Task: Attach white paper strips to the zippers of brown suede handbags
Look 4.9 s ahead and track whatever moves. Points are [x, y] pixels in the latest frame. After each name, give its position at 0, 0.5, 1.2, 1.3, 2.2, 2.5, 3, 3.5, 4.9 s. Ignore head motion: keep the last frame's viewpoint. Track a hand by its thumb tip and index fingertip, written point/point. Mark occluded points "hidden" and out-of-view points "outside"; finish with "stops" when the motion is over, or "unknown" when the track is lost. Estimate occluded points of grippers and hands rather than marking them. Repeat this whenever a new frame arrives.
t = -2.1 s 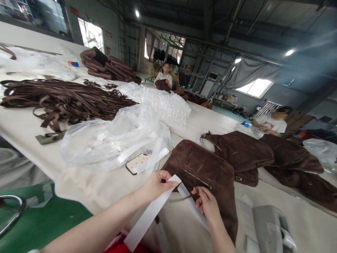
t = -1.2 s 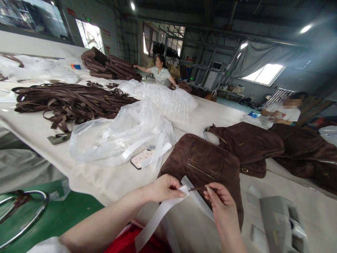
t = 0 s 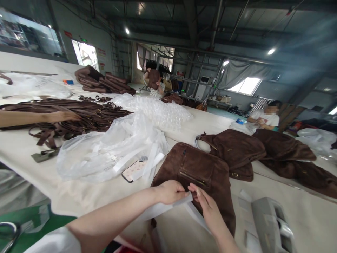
long white paper strip: [186, 197] [191, 194] [200, 190] [201, 190] [205, 187] [203, 188] [200, 189] [196, 188] [197, 192]
left hand: [191, 194]/[178, 201] [193, 192]/[187, 198] [203, 187]/[196, 194] [205, 187]/[197, 194] [206, 186]/[203, 189] [201, 187]/[201, 189] [199, 193]/[199, 191] [193, 190]/[196, 188] [203, 191]/[197, 198]
right hand: [197, 191]/[190, 186] [206, 183]/[197, 185] [211, 192]/[205, 183] [211, 192]/[205, 184] [210, 188]/[206, 194] [203, 187]/[202, 195] [199, 186]/[202, 196] [199, 185]/[200, 197] outside

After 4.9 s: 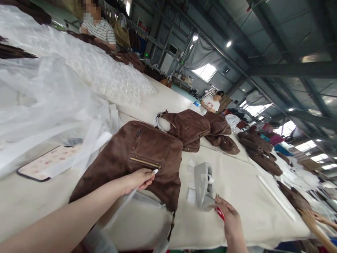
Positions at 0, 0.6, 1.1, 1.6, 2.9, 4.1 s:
piece of clear tape: hidden [214, 209] [177, 181] [156, 177] hidden hidden
left hand: [159, 173]/[152, 179] [159, 172]/[152, 179] [159, 174]/[153, 182] [159, 173]/[154, 182] [151, 185]/[156, 177] [155, 180]/[154, 188]
right hand: [219, 201]/[217, 200] [213, 214]/[213, 216] [178, 183]/[176, 188] [154, 177]/[157, 183] [153, 172]/[157, 184] [158, 176]/[156, 186]

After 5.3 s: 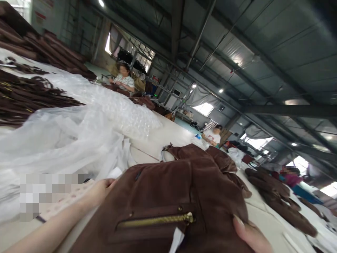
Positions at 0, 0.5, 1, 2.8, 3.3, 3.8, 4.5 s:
brown suede handbag with front zipper pocket: hidden [243, 143] [218, 164] stops
brown suede handbag with slim zipper: [190, 153] [190, 153] [190, 153] [199, 205] [163, 203] [147, 216] [144, 210]

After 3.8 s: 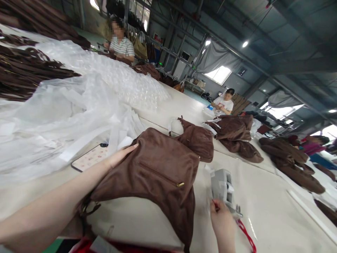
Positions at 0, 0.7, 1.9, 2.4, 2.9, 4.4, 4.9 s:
small white paper piece: hidden [225, 221] [175, 205] [165, 186] [163, 188] stops
left hand: [140, 144]/[143, 147] [181, 199]/[185, 180] [182, 202]/[177, 202] [166, 185]/[165, 188] [163, 189]/[163, 191] [164, 184]/[162, 192] [165, 181]/[162, 186]
right hand: [212, 203]/[211, 205] [223, 223]/[222, 226] [184, 207]/[177, 199] [175, 193]/[175, 195] [169, 195]/[168, 200] unknown

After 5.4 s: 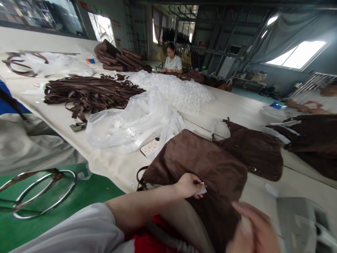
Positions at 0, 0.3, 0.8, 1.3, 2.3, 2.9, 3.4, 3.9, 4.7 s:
piece of clear tape: hidden hidden hidden hidden hidden hidden outside [276, 238] [204, 192]
left hand: [210, 186]/[205, 190] [205, 185]/[205, 189] [202, 186]/[205, 190] [201, 185]/[202, 192] [202, 183]/[203, 194] [210, 190]/[205, 191] [211, 191]/[205, 191] [207, 190]/[203, 191] [199, 191]/[204, 192]
right hand: [226, 213]/[225, 202] [206, 190]/[202, 198] [210, 185]/[205, 191] [204, 186]/[202, 195] [205, 186]/[205, 197] outside outside unknown

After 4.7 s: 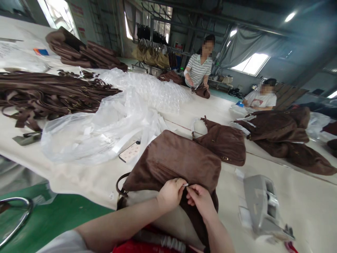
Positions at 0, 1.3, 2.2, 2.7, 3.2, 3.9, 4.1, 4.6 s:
small white paper piece: [185, 185] [186, 185] [181, 184] [192, 187] [188, 187] [190, 187] [193, 187] hidden
left hand: [183, 187]/[186, 188] [183, 188]/[190, 187] [184, 175]/[185, 176] [192, 178]/[191, 176] [190, 183]/[191, 172] [191, 180]/[192, 174] [193, 182]/[195, 179] [193, 183]/[192, 179]
right hand: [187, 188]/[186, 192] [189, 187]/[191, 198] [183, 188]/[181, 190] [194, 189]/[193, 194] [191, 193]/[189, 196] [194, 190]/[191, 193] [194, 187]/[193, 192] [196, 184]/[196, 192]

